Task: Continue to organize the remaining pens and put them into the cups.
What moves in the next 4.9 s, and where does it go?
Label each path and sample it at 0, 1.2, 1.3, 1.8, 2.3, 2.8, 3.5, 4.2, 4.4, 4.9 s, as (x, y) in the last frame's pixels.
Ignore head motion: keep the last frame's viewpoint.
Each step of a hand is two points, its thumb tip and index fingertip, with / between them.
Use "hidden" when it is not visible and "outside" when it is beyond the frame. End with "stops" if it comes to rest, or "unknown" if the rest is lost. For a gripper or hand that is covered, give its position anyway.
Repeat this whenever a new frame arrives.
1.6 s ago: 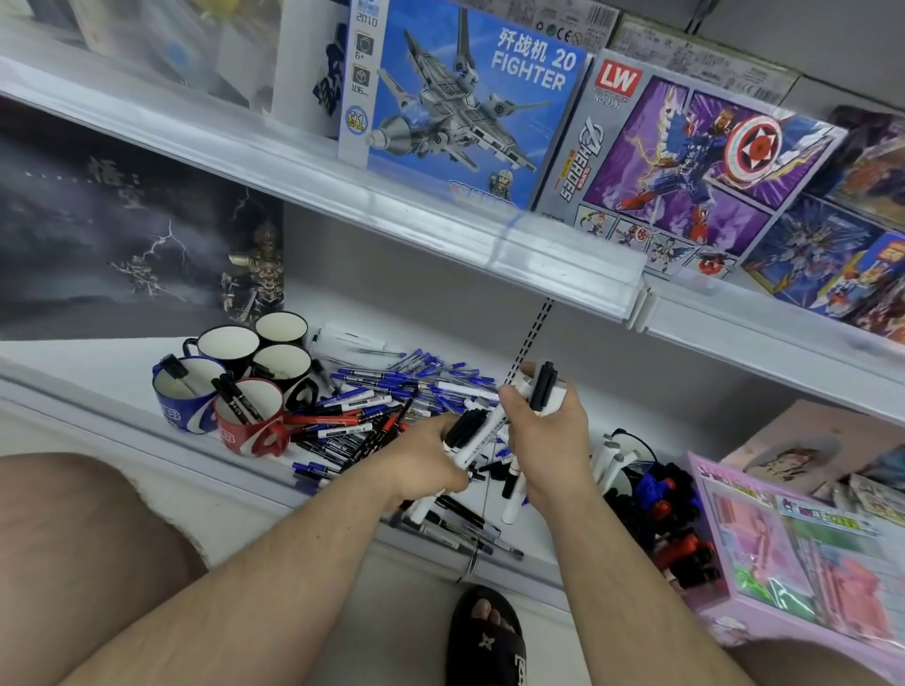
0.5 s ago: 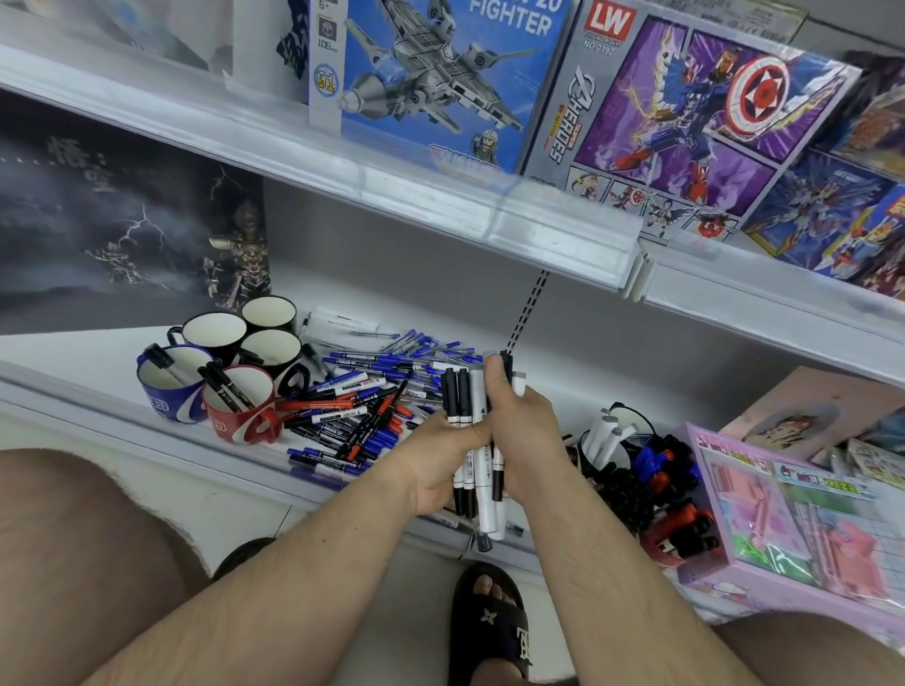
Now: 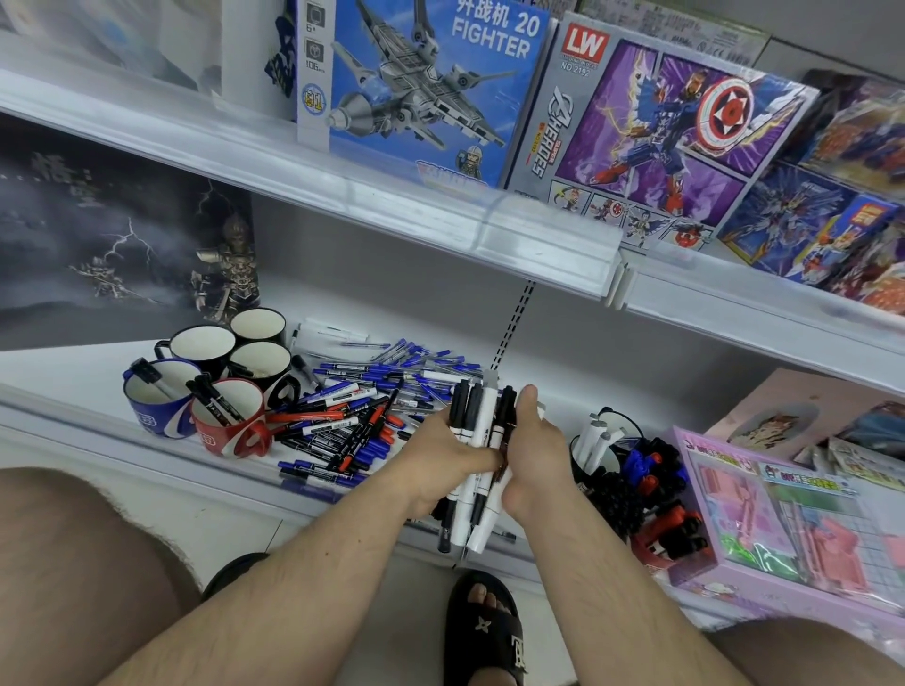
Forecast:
bunch of white markers with black caps: (467, 446) (479, 452) (481, 450) (489, 454) (500, 441) (495, 438) (490, 440) (507, 439) (516, 439) (490, 439)
pair of white markers: (493, 502) (489, 470) (498, 467) (639, 451) (612, 427) (599, 432) (597, 440) stops
clear pen with blue cap: hidden (499, 495) (503, 493) hidden hidden hidden hidden (521, 423) (532, 428) (546, 405)
white marker: (477, 453) (501, 528) (507, 522) hidden hidden hidden hidden (535, 481) (538, 487) (521, 473)
clear pen with dark cap: hidden (486, 543) (493, 543) (487, 525) (506, 510) (507, 500) (504, 502) (526, 502) (526, 507) (516, 502)
left hand: (496, 464)/(501, 435) (503, 425)/(525, 445) (506, 415)/(529, 439) (515, 451)/(503, 439) (524, 432)/(509, 425) (516, 425)/(503, 420) (510, 427)/(500, 421) (531, 442)/(541, 412) (543, 447)/(554, 428) (520, 433)/(536, 408)
right hand: (524, 387)/(489, 408) (480, 397)/(512, 402) (495, 391)/(520, 400) (687, 384)/(674, 387) (625, 377)/(619, 387) (621, 383)/(618, 390) (611, 409)/(615, 408) (562, 388)/(547, 379) (532, 380)/(525, 377) (566, 375)/(558, 352)

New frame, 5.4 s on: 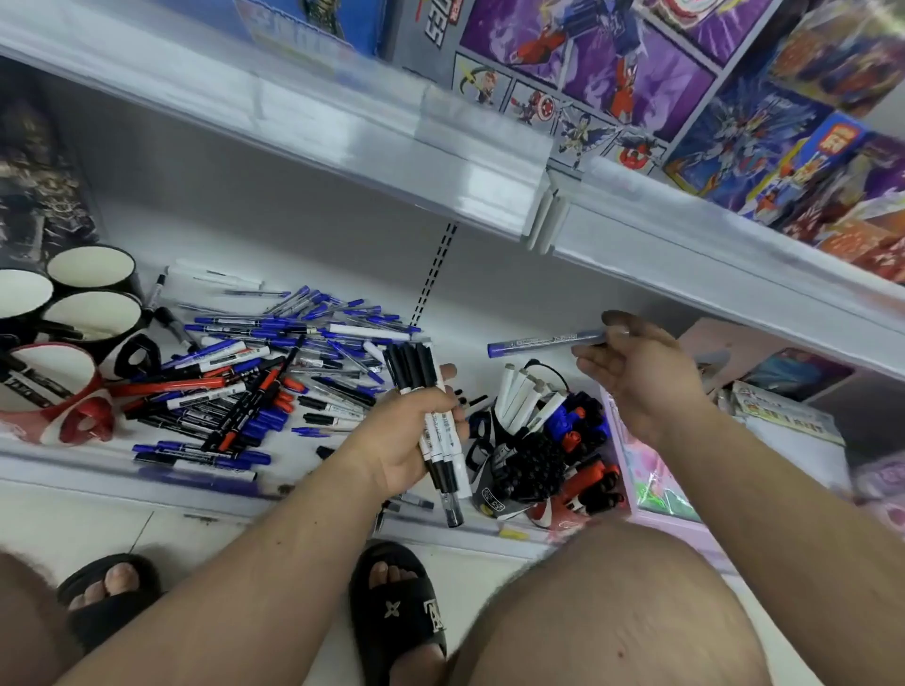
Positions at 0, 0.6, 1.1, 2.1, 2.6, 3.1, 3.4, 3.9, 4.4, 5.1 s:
bunch of white markers with black caps: (427, 417) (299, 410) outside (59, 366) (233, 372) (335, 371) (362, 388) (369, 382) (404, 406) (417, 388)
clear pen with blue cap: (556, 341) (367, 312) (148, 257) (24, 295) (24, 295) (24, 295) (24, 295) (24, 295) hidden hidden
white marker: (452, 446) (333, 407) (36, 325) (84, 360) (262, 365) (401, 327) (426, 361) (381, 381) (423, 355) (428, 395)
clear pen with dark cap: (448, 495) (337, 489) (265, 476) (113, 450) (279, 462) (353, 473) (351, 495) hidden hidden hidden
left hand: (457, 405)/(467, 378) (338, 386)/(346, 362) (51, 307)/(62, 300) (108, 342)/(117, 321) (267, 333)/(290, 328) (368, 320)/(385, 302) (409, 341)/(427, 328) (387, 398)/(399, 386) (404, 412)/(422, 398) (432, 398)/(439, 385)
right hand: (609, 335)/(599, 318) (430, 301)/(423, 287) (205, 248)/(188, 232) (44, 254)/(49, 277) (270, 306)/(263, 282) (409, 319)/(397, 316) (416, 336)/(398, 335) (401, 341)/(396, 305) (416, 359)/(414, 328) (460, 377)/(460, 348)

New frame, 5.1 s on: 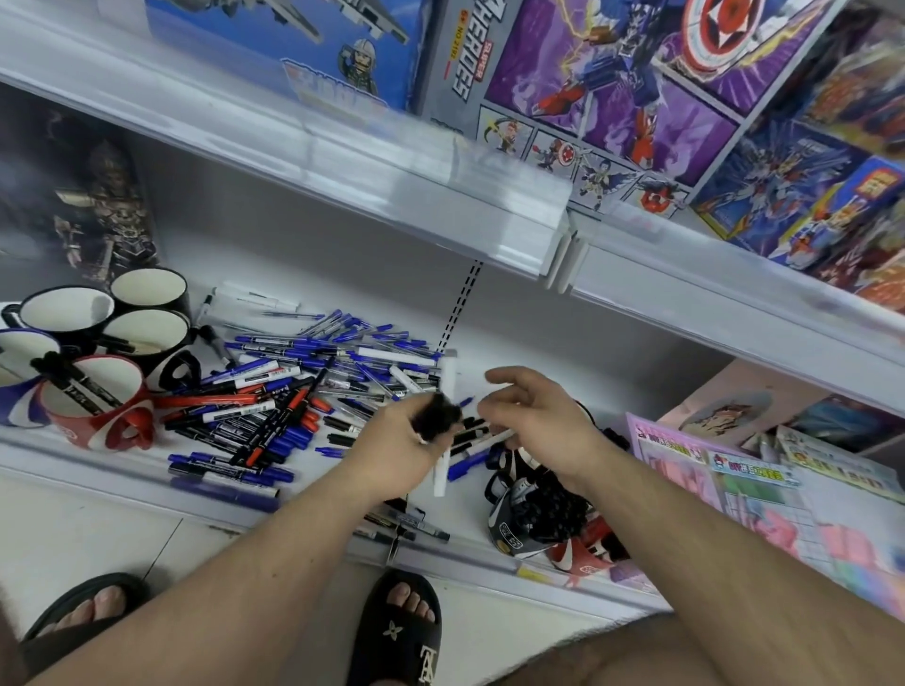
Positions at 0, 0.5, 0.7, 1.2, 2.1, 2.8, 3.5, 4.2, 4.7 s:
bunch of white markers with black caps: (436, 417) (446, 428) (445, 425) (414, 448) (384, 437) (430, 415) (615, 447) (550, 475) (539, 494)
white marker: (445, 424) (563, 392) (567, 412) (561, 422) (552, 437) stops
clear pen with dark cap: hidden hidden hidden (419, 523) (369, 533) (362, 528) (438, 474) (413, 471) (410, 469)
left hand: (450, 427)/(457, 415) (460, 447)/(469, 436) (463, 443)/(469, 434) (439, 447)/(456, 417) (432, 413)/(410, 441) (435, 473)/(444, 406) (446, 408)/(469, 408) (416, 407)/(433, 406) (411, 409)/(427, 408)
right hand: (478, 409)/(480, 378) (596, 365)/(586, 346) (600, 376)/(595, 356) (528, 422)/(544, 398) (471, 344)/(458, 353) (398, 369)/(415, 386) (609, 412)/(626, 426) (561, 450)/(573, 451) (530, 490)/(558, 463)

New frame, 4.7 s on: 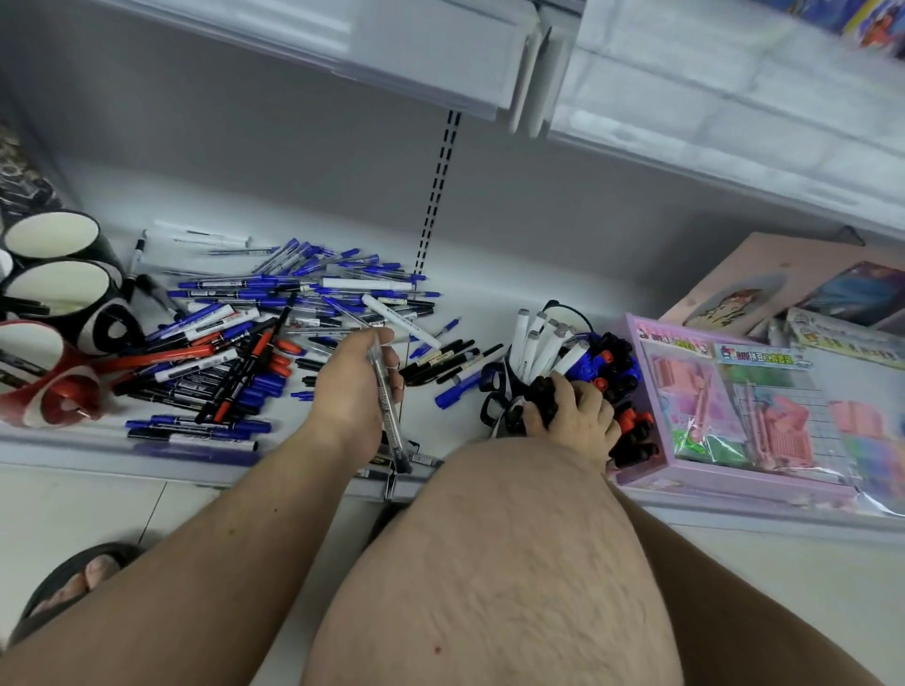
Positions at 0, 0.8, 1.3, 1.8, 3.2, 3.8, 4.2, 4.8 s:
clear pen with dark cap: (387, 405) (395, 392) (353, 313) (165, 239) outside stops
black pen: hidden hidden (380, 430) (380, 430) (380, 430) (380, 430) (354, 442) (381, 407)
left hand: (378, 337)/(397, 334) (384, 343)/(402, 318) (342, 316)/(329, 269) (74, 229)/(51, 181) (230, 390)/(264, 362) (249, 399)/(271, 376) (250, 410)/(272, 387) (273, 421)/(300, 406)
right hand: (527, 408)/(555, 376) (477, 369)/(492, 325) (300, 280)/(321, 291) (117, 205)/(92, 190) (359, 434)/(382, 405) (322, 461)/(360, 411) (333, 462)/(320, 410) (367, 433)/(388, 379)

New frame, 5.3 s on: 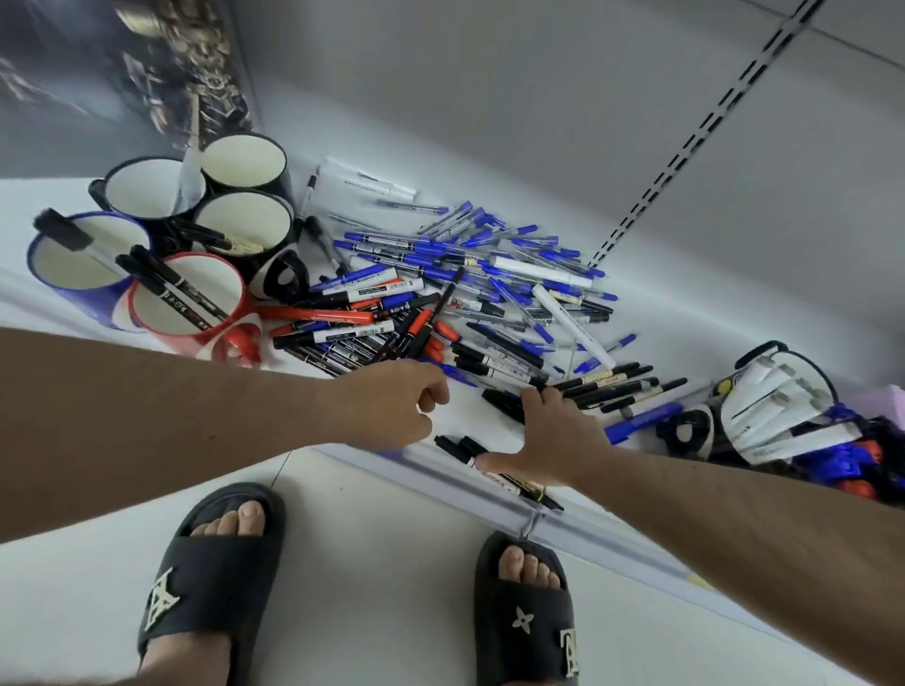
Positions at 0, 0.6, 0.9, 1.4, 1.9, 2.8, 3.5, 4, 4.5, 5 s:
clear pen with dark cap: hidden hidden hidden (514, 452) (498, 429) (469, 371) (437, 317) (307, 196) (233, 142) (126, 195)
black pen: (505, 405) (534, 420) (524, 424) (544, 308) (510, 313) (420, 362) (381, 283) (296, 147) (253, 154) (207, 162)
white marker with black cap: (474, 464) (512, 440) (526, 439) (525, 337) (499, 312) (310, 315) (94, 228) (31, 217) outside (3, 212)
black marker with yellow band: (509, 474) (524, 439) (520, 430) (504, 358) (477, 344) (323, 345) (127, 295) (65, 280) (47, 285) (72, 280)
left hand: (424, 415)/(448, 403) (421, 411)/(439, 402) (431, 407)/(446, 399) (521, 395)/(539, 389) (535, 374)/(549, 351) (408, 361)/(438, 365) (259, 287)/(286, 288) (167, 251)/(196, 258) (163, 260)/(189, 264) (203, 267)/(231, 268)
right hand: (475, 467)/(523, 399) (518, 465)/(556, 425) (541, 459)/(543, 443) (495, 335)/(490, 343) (526, 305)/(464, 319) (422, 287)/(425, 304) (389, 229)/(392, 244) (301, 134)/(299, 138) (209, 85)/(230, 81) (161, 127)/(154, 130)

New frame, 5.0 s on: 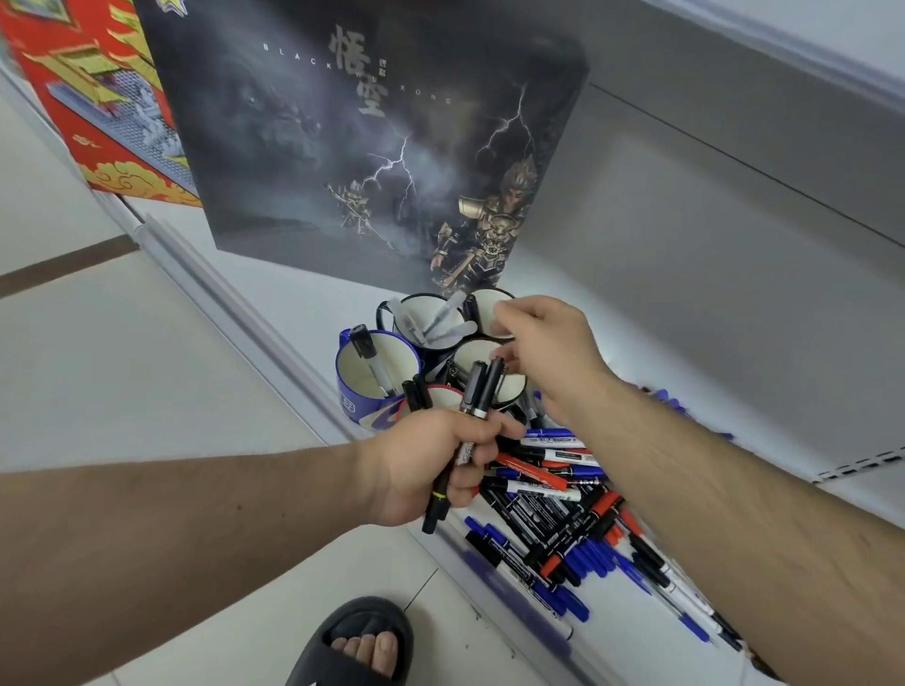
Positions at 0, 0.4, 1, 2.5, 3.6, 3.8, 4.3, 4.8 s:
white marker with black cap: (478, 413) (538, 475) (630, 554) outside hidden hidden hidden hidden
black marker with yellow band: (454, 447) (508, 493) (581, 554) outside outside outside (429, 399) (427, 416)
left hand: (494, 427)/(521, 439) (564, 485)/(592, 491) (639, 547)/(667, 562) outside outside (739, 665)/(760, 615) (435, 359)/(424, 315) (413, 407)/(408, 379)
right hand: (500, 309)/(495, 312) (546, 394)/(541, 402) (687, 504)/(668, 458) outside outside (763, 620)/(786, 597) (662, 557)/(656, 561) (647, 583)/(642, 586)

